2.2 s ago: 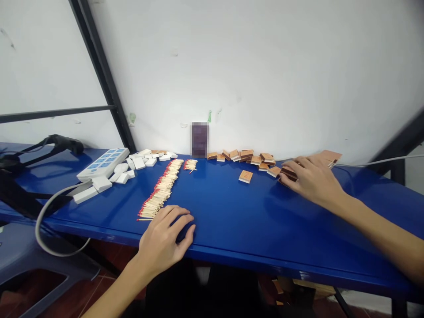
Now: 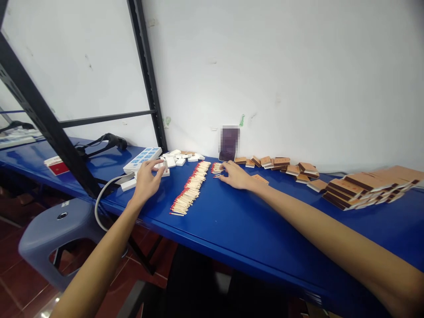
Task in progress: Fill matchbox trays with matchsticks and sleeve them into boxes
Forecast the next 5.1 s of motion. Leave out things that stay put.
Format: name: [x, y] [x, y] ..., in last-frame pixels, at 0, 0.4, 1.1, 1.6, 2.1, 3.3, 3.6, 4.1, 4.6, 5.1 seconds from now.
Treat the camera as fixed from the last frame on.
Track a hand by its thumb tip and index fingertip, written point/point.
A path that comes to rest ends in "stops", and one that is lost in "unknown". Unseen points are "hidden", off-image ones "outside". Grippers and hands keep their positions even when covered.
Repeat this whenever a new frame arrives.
white matchbox tray: [161, 165] [151, 169] [225, 215] [226, 219] [227, 218] [227, 222] [226, 222] [226, 222] [225, 218] [226, 223]
small bunch of red-tipped matchsticks: [218, 168] [216, 170] [223, 189] stops
red-tipped matchstick: hidden hidden hidden hidden [231, 199] [233, 204] [229, 201] [229, 207] stops
left hand: [165, 166]/[165, 162] [154, 167]/[156, 164] [217, 208]/[225, 207] [217, 219]/[224, 215] [217, 225]/[220, 227] [219, 230]/[223, 214] [219, 229]/[222, 214] [220, 230]/[222, 215] [217, 227]/[220, 210] [218, 231]/[221, 211]
right hand: [219, 177]/[219, 172] [212, 175]/[210, 165] [220, 194]/[213, 187] [234, 194]/[227, 188] [237, 195]/[237, 197] [238, 200]/[239, 204] [234, 201]/[237, 203] [234, 205]/[237, 209] stops

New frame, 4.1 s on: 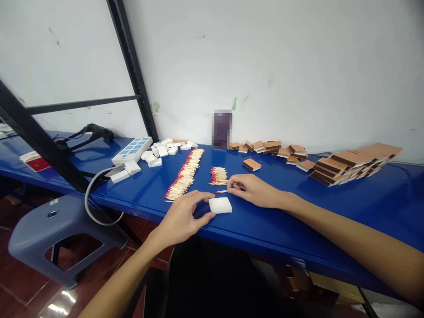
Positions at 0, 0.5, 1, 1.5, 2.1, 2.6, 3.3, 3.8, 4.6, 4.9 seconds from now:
red-tipped matchstick: [222, 192] [221, 192] [221, 194] [217, 207] hidden hidden hidden hidden hidden hidden
red-tipped matchstick: hidden hidden hidden hidden [217, 184] [217, 186] [217, 190] [216, 192] [215, 199] hidden
left hand: [214, 213]/[216, 199] [211, 210]/[214, 195] [212, 214]/[215, 196] [212, 211]/[215, 199] [211, 210]/[218, 202] [212, 212]/[217, 202] [209, 211]/[213, 189] [208, 210]/[212, 191] [210, 210]/[213, 195] [211, 211]/[214, 204]
right hand: [227, 188]/[230, 193] [227, 189]/[230, 194] [226, 191]/[230, 195] [221, 205]/[223, 206] [227, 183]/[228, 187] [228, 184]/[228, 187] [227, 186]/[231, 189] [223, 193]/[226, 198] [224, 193]/[228, 198] [226, 186]/[227, 188]

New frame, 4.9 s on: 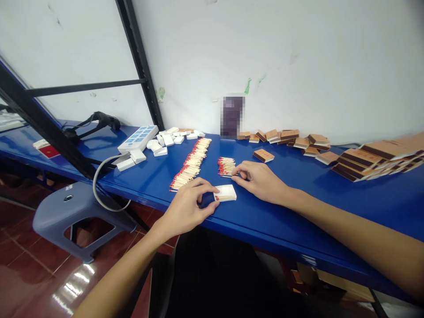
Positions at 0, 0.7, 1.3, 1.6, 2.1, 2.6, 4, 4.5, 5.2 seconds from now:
red-tipped matchstick: [228, 176] [227, 177] [226, 182] [227, 180] [220, 189] hidden hidden hidden hidden
red-tipped matchstick: hidden hidden hidden hidden hidden [229, 173] [228, 177] [228, 181] [231, 183]
left hand: [217, 203]/[221, 196] [217, 203]/[220, 196] [218, 202]/[220, 191] [212, 200]/[219, 181] [211, 198]/[217, 184] [217, 201]/[220, 190] [218, 203]/[221, 194] [217, 202]/[220, 186] [217, 202]/[220, 187]
right hand: [234, 177]/[234, 179] [232, 177]/[235, 181] [235, 181]/[239, 186] [236, 179]/[239, 183] [229, 187]/[230, 189] [238, 173]/[238, 173] [237, 178]/[235, 180] [234, 180]/[235, 181] [237, 181]/[240, 187]

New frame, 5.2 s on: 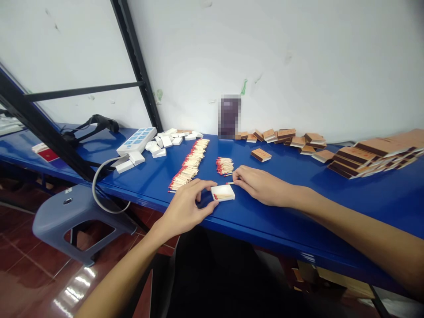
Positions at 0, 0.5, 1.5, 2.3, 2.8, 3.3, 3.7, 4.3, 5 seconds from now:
red-tipped matchstick: hidden hidden [230, 177] [227, 179] [224, 196] hidden hidden hidden hidden
left hand: [215, 202]/[218, 186] [216, 201]/[219, 185] [216, 203]/[220, 193] [216, 202]/[218, 185] [218, 204]/[220, 195] stops
right hand: [235, 181]/[238, 186] [231, 181]/[233, 186] [237, 175]/[237, 178] [234, 178]/[235, 184] [235, 177]/[233, 175] [236, 174]/[231, 173] [236, 174]/[231, 175] [236, 175]/[233, 177] [234, 176]/[234, 179]

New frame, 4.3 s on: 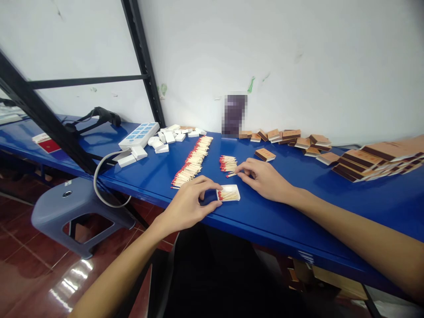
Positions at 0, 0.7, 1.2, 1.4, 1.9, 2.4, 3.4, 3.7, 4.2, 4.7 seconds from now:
red-tipped matchstick: [232, 174] [232, 176] [232, 180] [234, 180] [225, 191] hidden hidden hidden hidden hidden
left hand: [220, 203]/[224, 193] [220, 202]/[223, 190] [219, 200]/[222, 184] [219, 200]/[222, 183] [220, 201]/[222, 181] [221, 201]/[226, 193] [221, 202]/[225, 190] [221, 202]/[224, 191] [221, 202]/[224, 192] [219, 203]/[224, 184]
right hand: [240, 173]/[236, 175] [238, 175]/[237, 177] [238, 179]/[238, 181] [240, 179]/[243, 183] [232, 184]/[235, 188] [243, 171]/[243, 174] [235, 172]/[234, 173] [236, 172]/[234, 173] [236, 174]/[238, 179] [238, 178]/[240, 185]

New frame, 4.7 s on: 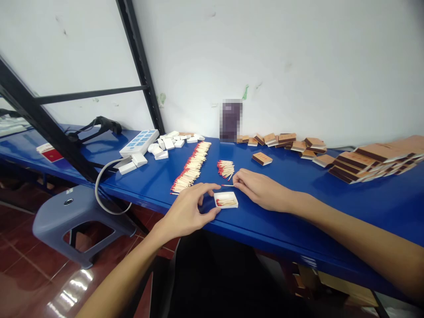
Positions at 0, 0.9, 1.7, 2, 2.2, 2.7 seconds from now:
red-tipped matchstick: [227, 185] [224, 200] hidden hidden hidden hidden
left hand: [218, 209]/[222, 189] [220, 209]/[223, 201] [220, 208]/[223, 200] [220, 209]/[224, 198] [220, 208]/[223, 190] [219, 208]/[222, 195]
right hand: [237, 183]/[238, 189] [238, 182]/[229, 181] [237, 185]/[228, 189] [237, 185]/[235, 188] [238, 186]/[238, 186] [236, 181]/[236, 183]

